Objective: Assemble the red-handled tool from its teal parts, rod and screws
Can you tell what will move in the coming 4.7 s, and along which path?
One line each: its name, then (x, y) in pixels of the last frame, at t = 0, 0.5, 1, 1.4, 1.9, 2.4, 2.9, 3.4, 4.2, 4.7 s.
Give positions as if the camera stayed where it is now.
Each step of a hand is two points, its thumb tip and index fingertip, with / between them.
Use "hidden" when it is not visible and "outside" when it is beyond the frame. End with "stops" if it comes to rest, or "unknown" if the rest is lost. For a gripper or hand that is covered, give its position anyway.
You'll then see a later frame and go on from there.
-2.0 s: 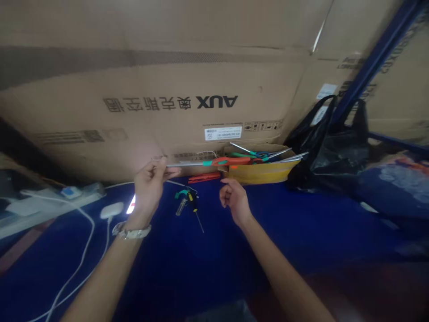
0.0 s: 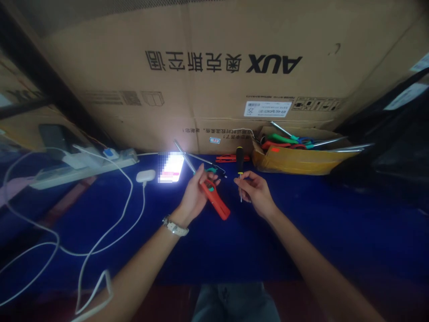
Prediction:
red-handled utility lighter with metal rod: (207, 187) (217, 198) (209, 202) (213, 196) (204, 194) (201, 196) stops
black and yellow screwdriver: (240, 172) (237, 177) (227, 174) (250, 160) (245, 163) (248, 170) (243, 170) (235, 169) (232, 168) (231, 168)
small teal collar: (197, 177) (202, 194) (200, 194) (199, 195) (189, 198) (186, 200) stops
left hand: (205, 164)/(203, 184) (217, 185)/(211, 194) (208, 193)/(205, 218) (235, 204)/(236, 195) (229, 194)/(226, 190) stops
right hand: (234, 178)/(241, 181) (236, 181)/(238, 187) (233, 181)/(233, 181) (246, 164)/(245, 170) (238, 175)/(245, 171) (235, 173)/(239, 166) (230, 174)/(233, 168) (224, 175)/(226, 168) (223, 175)/(219, 164) (220, 170)/(224, 164)

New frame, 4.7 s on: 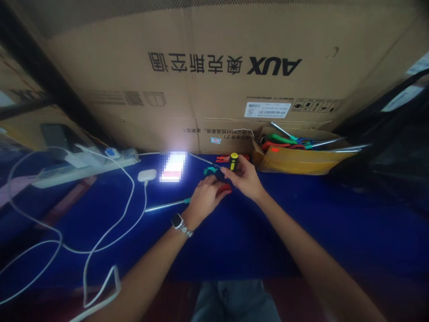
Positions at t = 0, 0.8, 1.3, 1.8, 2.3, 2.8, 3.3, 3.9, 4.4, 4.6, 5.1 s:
right hand: (221, 169)/(225, 163) (224, 172)/(227, 172) (227, 163)/(233, 170) (230, 168)/(229, 171) (225, 175)/(235, 179) (227, 176)/(225, 179) (226, 177)/(230, 180) stops

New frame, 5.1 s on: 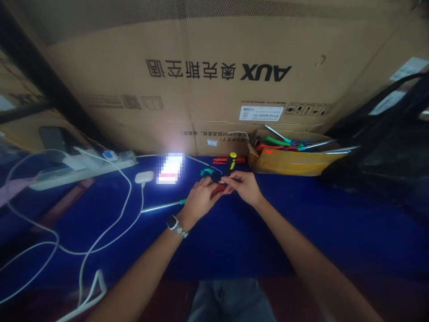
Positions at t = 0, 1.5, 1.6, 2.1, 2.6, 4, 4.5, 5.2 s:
black and yellow screwdriver: (229, 168) (229, 167) (229, 166) (231, 167) (232, 165) (226, 167) (234, 164) (236, 177)
right hand: (222, 179)/(225, 182) (223, 177)/(223, 179) (223, 177)/(223, 178) (224, 176)/(224, 179) (225, 176)/(224, 178) (222, 180)/(223, 181) (225, 176)/(227, 178) (233, 184)/(236, 189)

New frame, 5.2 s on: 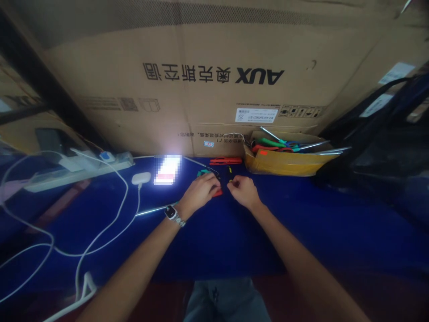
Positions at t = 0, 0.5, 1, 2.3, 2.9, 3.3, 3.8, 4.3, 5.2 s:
red-handled utility lighter with metal rod: (190, 199) (190, 200) (196, 198) (210, 169) (213, 178) (213, 183) stops
small teal collar: hidden hidden hidden (200, 160) (207, 170) (204, 174) (188, 157) (189, 161) (185, 158)
left hand: (218, 188)/(219, 190) (218, 187)/(219, 190) (211, 178)/(211, 180) (178, 156)/(176, 167) (211, 170)/(214, 173) (198, 159)/(202, 164) (186, 149)/(186, 151) (188, 153)/(190, 155) (186, 150)/(186, 153)
right hand: (229, 184)/(232, 189) (221, 198)/(220, 187) (217, 199)/(217, 190) (222, 181)/(223, 182) (211, 193)/(216, 184) (214, 194)/(217, 191) (222, 198)/(222, 188) (224, 199)/(223, 186) (226, 200)/(223, 184)

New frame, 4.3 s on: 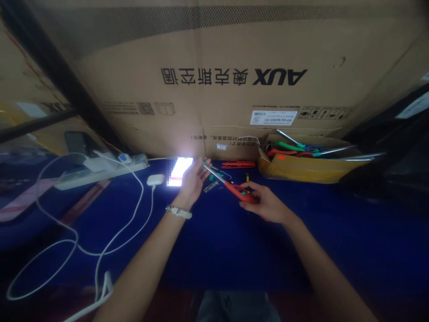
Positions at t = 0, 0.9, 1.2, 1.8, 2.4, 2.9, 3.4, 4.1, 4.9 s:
red-handled utility lighter with metal rod: (232, 188) (230, 187) (237, 192) (240, 198) (232, 201) (241, 203) (243, 202) (225, 180) (224, 184)
left hand: (203, 156)/(204, 158) (200, 153)/(200, 156) (209, 159)/(210, 159) (209, 157)/(214, 162) (198, 155)/(207, 170) (206, 163)/(203, 171) (210, 180)/(209, 174) (223, 172)/(223, 176) (223, 172)/(224, 174)
right hand: (239, 205)/(237, 191) (240, 206)/(236, 189) (239, 208)/(237, 194) (230, 195)/(236, 207) (221, 197)/(228, 208) (233, 196)/(237, 211) (234, 194)/(236, 205) (219, 186)/(227, 181) (225, 192)/(222, 185)

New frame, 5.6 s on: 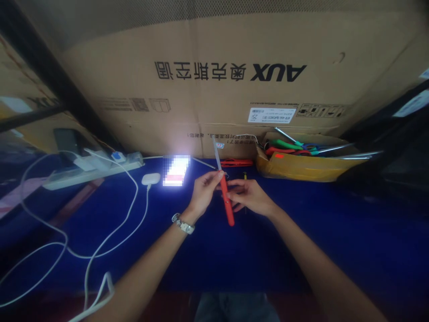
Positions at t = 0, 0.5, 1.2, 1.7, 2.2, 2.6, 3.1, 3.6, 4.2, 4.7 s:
red-handled utility lighter with metal rod: (223, 183) (226, 184) (222, 184) (221, 185) (217, 182) (220, 179) (221, 177) (221, 178) (217, 177) (221, 178)
left hand: (225, 173)/(225, 175) (227, 184)/(227, 176) (216, 169)/(218, 169) (212, 165)/(212, 171) (205, 161)/(201, 167) (200, 158)/(197, 162) (222, 175)/(209, 158) (225, 181)/(210, 159) (218, 176)/(206, 156) (216, 177)/(208, 166)
right hand: (224, 198)/(221, 188) (226, 198)/(224, 187) (226, 197)/(223, 187) (225, 195)/(223, 187) (224, 190)/(219, 183) (230, 185)/(224, 179) (227, 188)/(225, 179) (228, 185)/(225, 179) (235, 208)/(226, 198) (232, 194)/(231, 195)

